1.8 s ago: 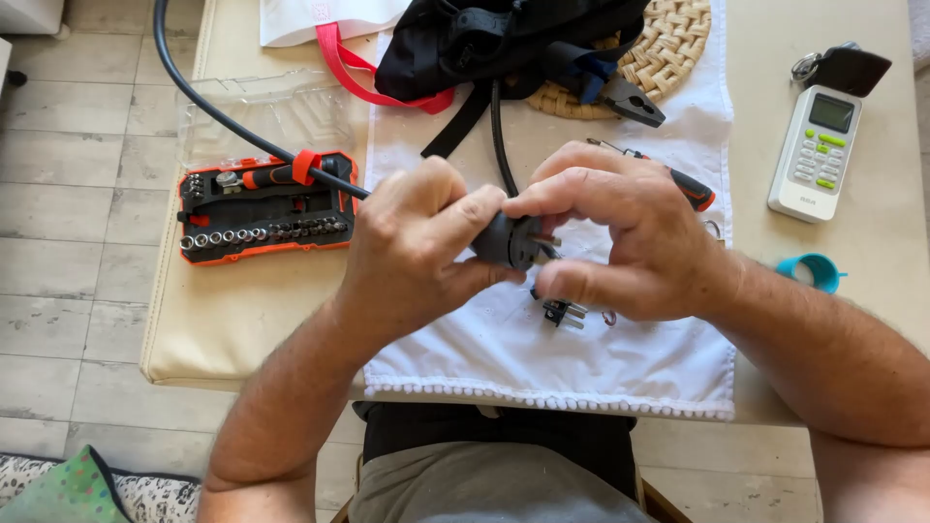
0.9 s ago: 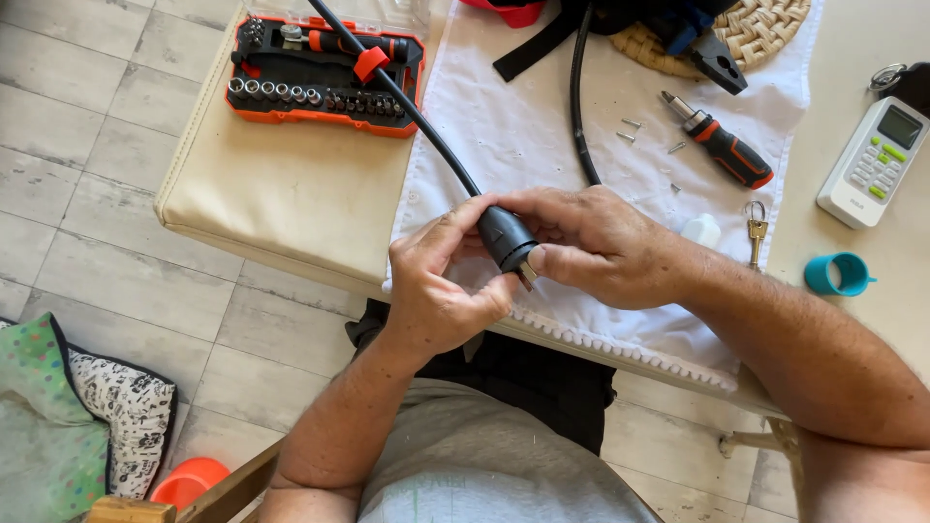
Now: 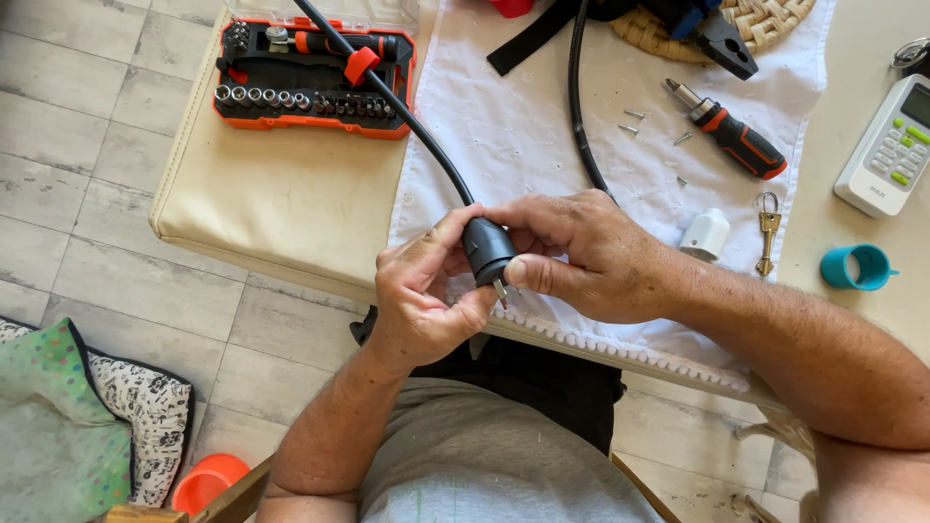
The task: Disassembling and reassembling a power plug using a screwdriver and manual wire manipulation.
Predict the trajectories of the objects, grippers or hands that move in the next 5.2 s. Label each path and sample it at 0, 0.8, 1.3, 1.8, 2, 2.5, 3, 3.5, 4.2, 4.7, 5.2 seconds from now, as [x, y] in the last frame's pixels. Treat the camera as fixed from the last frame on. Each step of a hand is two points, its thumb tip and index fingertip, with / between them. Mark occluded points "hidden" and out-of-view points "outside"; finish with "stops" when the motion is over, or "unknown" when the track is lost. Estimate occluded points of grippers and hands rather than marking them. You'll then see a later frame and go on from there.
black power plug with cable: [488, 250] [490, 252] [496, 253] [495, 250] [494, 248] [498, 249] [505, 253] [498, 248] [492, 245] [539, 199] [590, 117]
left hand: [498, 277]/[479, 209] [472, 296]/[475, 214] [492, 287]/[482, 219] [495, 285]/[485, 223] [494, 278]/[486, 221] [493, 279]/[487, 224] [506, 290]/[484, 222] [497, 282]/[482, 227] [491, 281]/[477, 224] [535, 224]/[533, 147] [596, 162]/[587, 100]
right hand: [510, 271]/[473, 216] [504, 286]/[477, 213] [519, 264]/[481, 213] [523, 273]/[488, 225] [514, 270]/[485, 225] [514, 257]/[486, 220] [533, 257]/[480, 213] [521, 274]/[480, 210] [511, 274]/[474, 210] [592, 218]/[518, 167] [650, 124]/[594, 100]

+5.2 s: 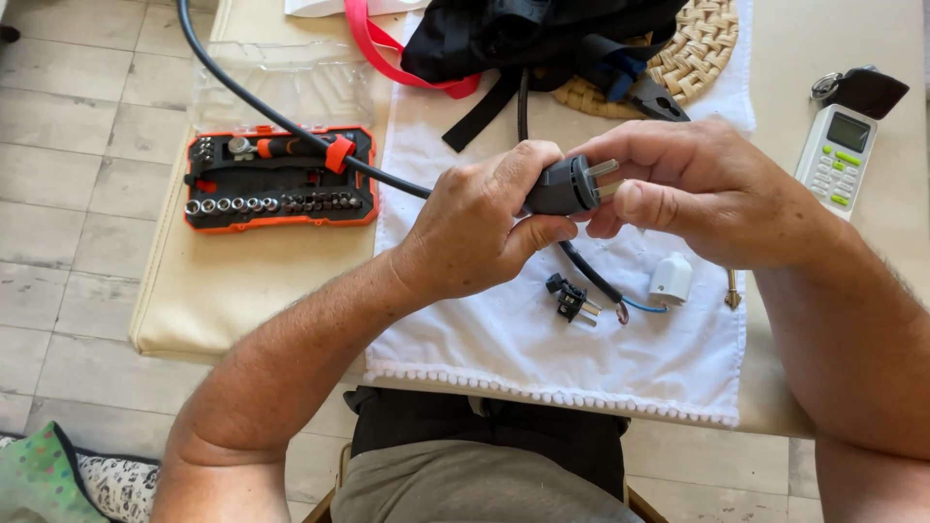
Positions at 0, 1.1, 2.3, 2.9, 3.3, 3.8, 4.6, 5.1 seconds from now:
black power plug with cable: [564, 187] [563, 207] [562, 206] [559, 226] [560, 219] stops
left hand: [575, 225]/[559, 167] [568, 243]/[548, 176] [555, 239]/[530, 172] [544, 246]/[530, 182] [558, 244]/[535, 179] [556, 236]/[533, 175] [558, 243]/[538, 170] [556, 249]/[540, 176]
right hand: [620, 201]/[565, 171] [577, 234]/[569, 165] [583, 223]/[603, 171] [591, 280]/[589, 189] [579, 276]/[594, 181] [570, 266]/[581, 177] [553, 245]/[573, 184] [557, 252]/[564, 183]

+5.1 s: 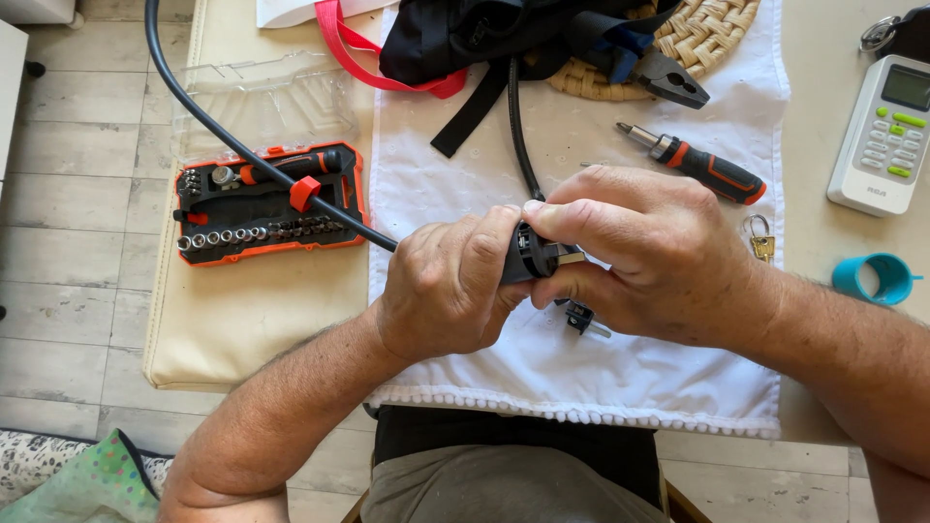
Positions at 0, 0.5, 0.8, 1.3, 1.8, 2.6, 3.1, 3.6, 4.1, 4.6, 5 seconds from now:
black power plug with cable: [527, 253] [526, 251] [511, 247] [501, 246] [503, 250] [499, 264] [501, 229] [559, 153] [549, 167] [543, 181] [542, 192]
left hand: [538, 283]/[512, 207] [543, 278]/[512, 200] [521, 289]/[521, 207] [507, 276]/[530, 227] [511, 274]/[536, 241] [529, 288]/[533, 269] [496, 191]/[510, 222] [546, 108]/[554, 103] [560, 231]/[553, 106] [561, 249]/[541, 128] [558, 255]/[539, 140]
right hand: [529, 299]/[531, 220] [533, 296]/[532, 225] [518, 306]/[526, 210] [520, 284]/[517, 202] [515, 302]/[522, 216] [510, 290]/[518, 228] [486, 263]/[531, 177] [554, 182]/[590, 109] [554, 214]/[582, 111] [556, 239]/[575, 128] [557, 245]/[573, 141]

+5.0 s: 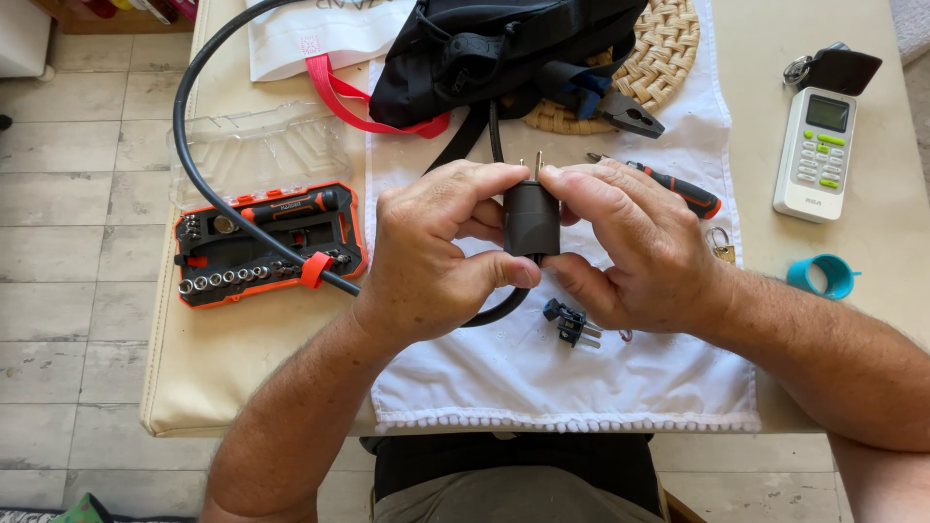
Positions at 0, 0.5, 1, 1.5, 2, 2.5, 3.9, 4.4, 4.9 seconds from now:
black power plug with cable: [530, 219] [529, 211] [521, 231] [504, 217] [532, 224] [538, 234] [544, 269] [514, 202] [504, 194]
left hand: [547, 274]/[524, 175] [545, 283]/[506, 146] [499, 189]/[555, 251] [499, 187]/[514, 229] [532, 226]/[543, 249] [540, 241]/[560, 221] [535, 304]/[581, 252] [513, 228]/[537, 176] [505, 221]/[527, 170]
right hand: [547, 265]/[554, 175] [535, 256]/[566, 175] [527, 258]/[557, 222] [538, 258]/[535, 201] [561, 239]/[504, 168] [566, 254]/[501, 170] [572, 295]/[521, 161] [631, 202]/[631, 212] [681, 221]/[692, 238]

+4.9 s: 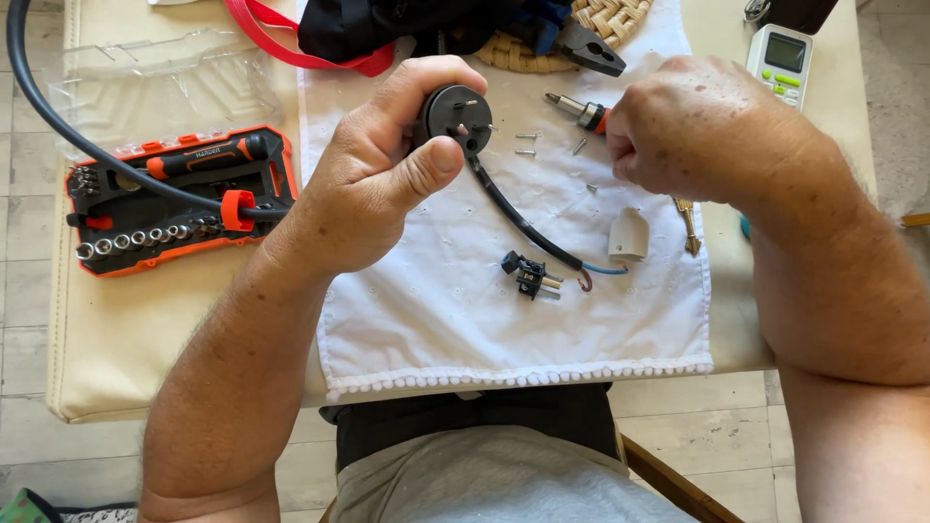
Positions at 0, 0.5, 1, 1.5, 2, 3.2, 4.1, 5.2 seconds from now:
black power plug with cable: [455, 119] [452, 116] [456, 122] [453, 116] [457, 117] [464, 127] [469, 146] [471, 137]
short silver screw: [591, 187] [591, 187] hidden hidden hidden hidden [488, 157] hidden
left hand: [455, 147]/[481, 95] [453, 143]/[476, 90] [460, 146]/[481, 94] [456, 143]/[478, 87] [460, 141]/[477, 88] [469, 141]/[487, 114] [483, 144]/[496, 149] [475, 137]/[492, 129]
right hand: [645, 163]/[656, 181] [624, 181]/[632, 197] [615, 180]/[624, 194] [650, 91]/[647, 99] [633, 69]/[625, 80] [543, 122]/[541, 127] [486, 141]/[488, 151] [505, 145]/[510, 142]

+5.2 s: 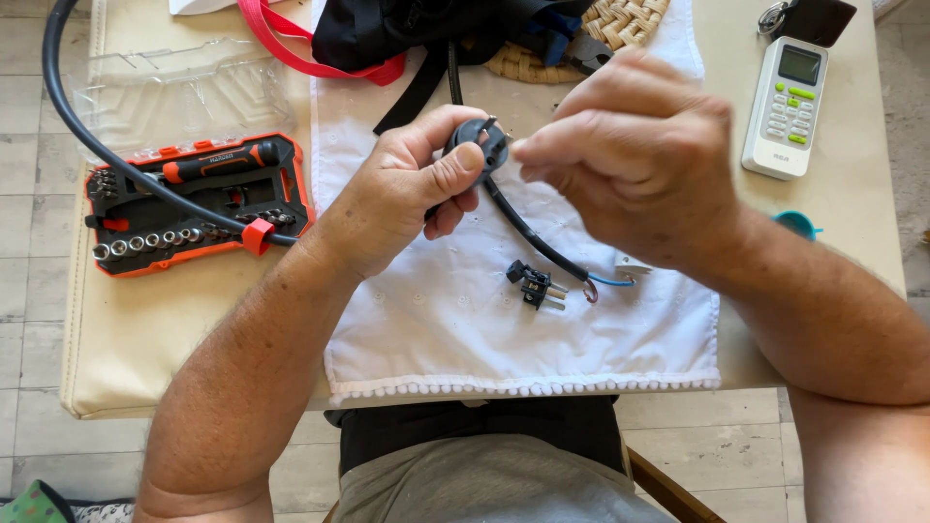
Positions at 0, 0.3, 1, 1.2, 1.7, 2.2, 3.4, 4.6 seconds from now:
black power plug with cable: [477, 148] [458, 125] [452, 120] [453, 119] [456, 121] [457, 126] [461, 132] [461, 136]
long silver screw: [586, 157] [586, 157] [586, 157] [582, 159] [573, 135] [506, 161] [468, 150] [457, 152]
left hand: [480, 149]/[498, 140] [454, 123]/[481, 117] [448, 124]/[478, 103] [450, 125]/[480, 102] [456, 128]/[484, 108] [462, 132]/[486, 115] [467, 138]/[489, 122] [473, 142]/[492, 128]
right hand: [509, 158]/[514, 156] [578, 101]/[600, 108] [597, 148]/[587, 153] [592, 146]/[590, 158] [608, 124]/[605, 128] [544, 135]/[540, 146] [509, 125]/[511, 145] [495, 133]/[487, 144]

